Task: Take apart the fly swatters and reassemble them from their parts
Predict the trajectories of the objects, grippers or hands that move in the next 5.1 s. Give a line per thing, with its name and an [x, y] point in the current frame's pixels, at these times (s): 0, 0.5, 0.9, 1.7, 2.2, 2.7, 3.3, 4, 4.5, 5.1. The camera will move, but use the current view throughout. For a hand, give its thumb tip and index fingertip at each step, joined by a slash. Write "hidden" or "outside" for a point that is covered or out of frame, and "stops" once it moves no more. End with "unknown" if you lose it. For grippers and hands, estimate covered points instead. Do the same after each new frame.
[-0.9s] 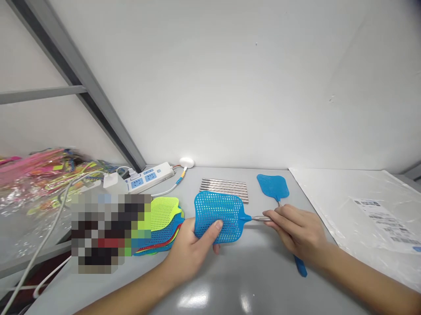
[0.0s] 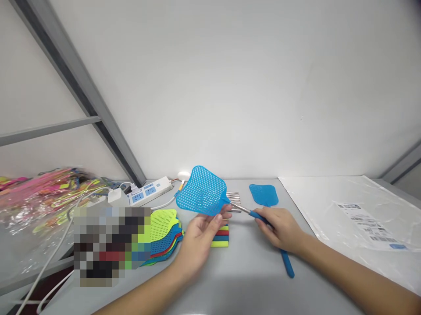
blue telescopic fly swatter: [229, 203] [252, 220] [256, 227] [257, 226] [259, 220] [265, 212] [275, 208] [293, 191] [301, 181] [268, 258]
left hand: [222, 214]/[227, 207] [250, 207]/[259, 233] [254, 223]/[255, 246] [242, 238]/[246, 263] [241, 237]/[242, 257] [236, 237]/[232, 256] [245, 239]/[236, 260] [235, 234]/[223, 255] [216, 241]/[215, 244] outside
right hand: [259, 222]/[253, 217] [264, 215]/[257, 220] [260, 211]/[257, 220] [270, 198]/[266, 207] [271, 194]/[266, 206] [295, 175]/[290, 186] [264, 214]/[259, 223] [315, 167]/[311, 177] [348, 142]/[341, 156] [387, 230]/[356, 252]

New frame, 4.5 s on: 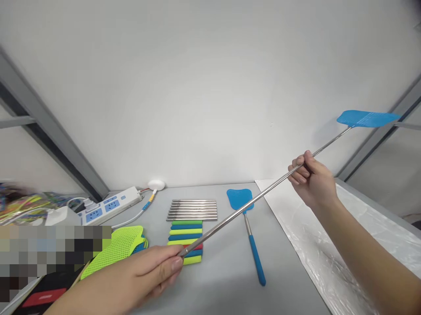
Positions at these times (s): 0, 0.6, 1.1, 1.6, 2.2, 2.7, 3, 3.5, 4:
blue telescopic fly swatter: [266, 191] [226, 288] outside outside outside outside outside outside outside
right hand: [305, 152]/[301, 164] [329, 246]/[306, 270] outside outside outside outside outside outside outside

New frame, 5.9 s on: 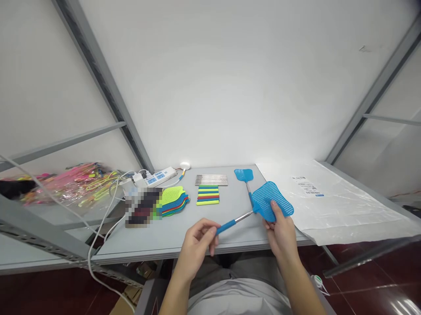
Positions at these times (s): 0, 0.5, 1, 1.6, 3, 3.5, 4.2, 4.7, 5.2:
blue telescopic fly swatter: [250, 214] [238, 200] [239, 192] [239, 186] [239, 185] [240, 185] [239, 185] [238, 190] [238, 190]
left hand: [214, 226]/[219, 229] [246, 216]/[247, 225] unknown
right hand: [271, 202]/[272, 206] [245, 214]/[240, 204] [251, 211]/[252, 200] [253, 210]/[251, 202] [250, 212]/[248, 201] [249, 210]/[248, 201] [249, 210]/[247, 202] [249, 210]/[249, 202] [218, 178]/[218, 179]

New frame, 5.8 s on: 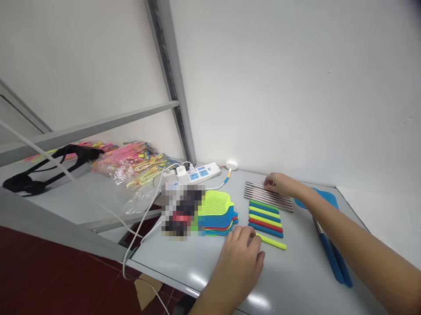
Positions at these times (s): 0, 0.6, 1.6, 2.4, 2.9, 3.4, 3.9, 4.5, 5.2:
telescopic metal rod: [266, 186] [266, 186] [268, 188] [312, 164] outside outside outside outside [404, 303]
blue handle grip: [266, 231] [266, 231] [266, 231] [270, 232] [278, 261] [312, 299] [318, 313] [338, 285] [330, 281]
lime green handle grip: [270, 242] [273, 241] [270, 218] stops
left hand: [260, 254]/[262, 248] [262, 250]/[269, 241] [261, 237]/[264, 235] [273, 253]/[271, 242] [284, 266]/[281, 257] [318, 311]/[313, 307] outside [350, 296]/[352, 297] [340, 290]/[344, 293]
right hand: [266, 187]/[266, 188] [265, 188]/[264, 186] [268, 189]/[266, 184] [304, 172]/[308, 184] outside/[393, 298] outside/[380, 311] outside/[346, 308] outside [378, 245]/[379, 278]

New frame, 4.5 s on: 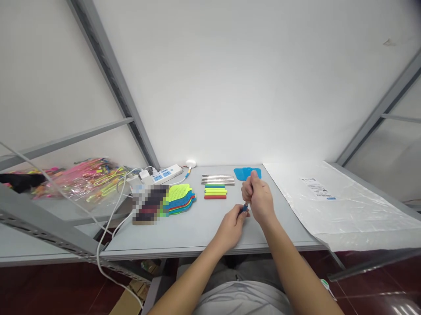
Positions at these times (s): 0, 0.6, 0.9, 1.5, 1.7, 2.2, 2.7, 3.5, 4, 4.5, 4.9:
telescopic metal rod: [251, 193] [241, 193] [241, 194] [264, 206] [268, 210] [264, 221] [253, 211] [147, 212] [157, 209] [191, 205] [255, 219]
blue handle grip: [243, 210] [241, 211] [241, 212] [249, 215] [248, 216] [242, 227] [239, 220] [148, 227] [159, 224] [186, 229] [237, 228]
blue mesh swatter head: [178, 202] [178, 202] [178, 202] [178, 202] [178, 202] [178, 202] [178, 202] [175, 208] [179, 204] [243, 198] [280, 255]
left hand: [246, 211]/[250, 213] [243, 212]/[248, 213] [244, 212]/[247, 214] [222, 200]/[242, 203] [216, 195]/[241, 199] [206, 197]/[238, 211] [231, 210]/[237, 220] [144, 219]/[153, 232] [155, 213]/[164, 222] [186, 214]/[195, 217] [244, 224]/[252, 232]
right hand: [256, 172]/[254, 193] [237, 176]/[245, 192] [237, 178]/[244, 194] [287, 180]/[287, 200] [298, 187]/[298, 210] [303, 186]/[295, 214] [281, 177]/[278, 201] [187, 211]/[184, 206] [199, 204]/[192, 205] [260, 199]/[264, 197] [271, 213]/[255, 214]

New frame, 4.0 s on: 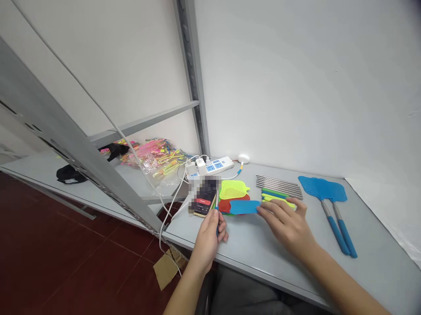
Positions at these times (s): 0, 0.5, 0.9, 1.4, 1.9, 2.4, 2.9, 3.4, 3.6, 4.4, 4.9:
telescopic metal rod: [217, 203] [264, 215] [399, 288] outside outside [386, 283] [352, 263] [353, 242] [325, 231] [316, 245] [332, 266]
blue handle grip: [217, 220] [257, 244] [359, 287] [415, 294] [377, 296] [336, 268] [310, 252] [322, 241] [304, 236] [299, 257] [303, 268]
blue mesh swatter head: [245, 207] [354, 233] outside outside outside outside [352, 295] [354, 269] [323, 259] [418, 253] outside
left hand: [217, 209]/[223, 221] [258, 227]/[271, 235] [386, 295]/[391, 308] [390, 298]/[371, 305] [348, 292]/[336, 309] [301, 231]/[322, 253] [268, 207]/[306, 229] [294, 205]/[315, 232] [314, 234]/[310, 241] [313, 257]/[313, 263] [319, 272]/[320, 264]
right hand: [270, 215]/[259, 212] [401, 250]/[400, 246] outside/[383, 270] outside outside outside/[398, 287] [378, 259]/[358, 272] [366, 237]/[350, 255] [333, 225]/[317, 233] [389, 255]/[381, 257] [408, 277]/[405, 293]

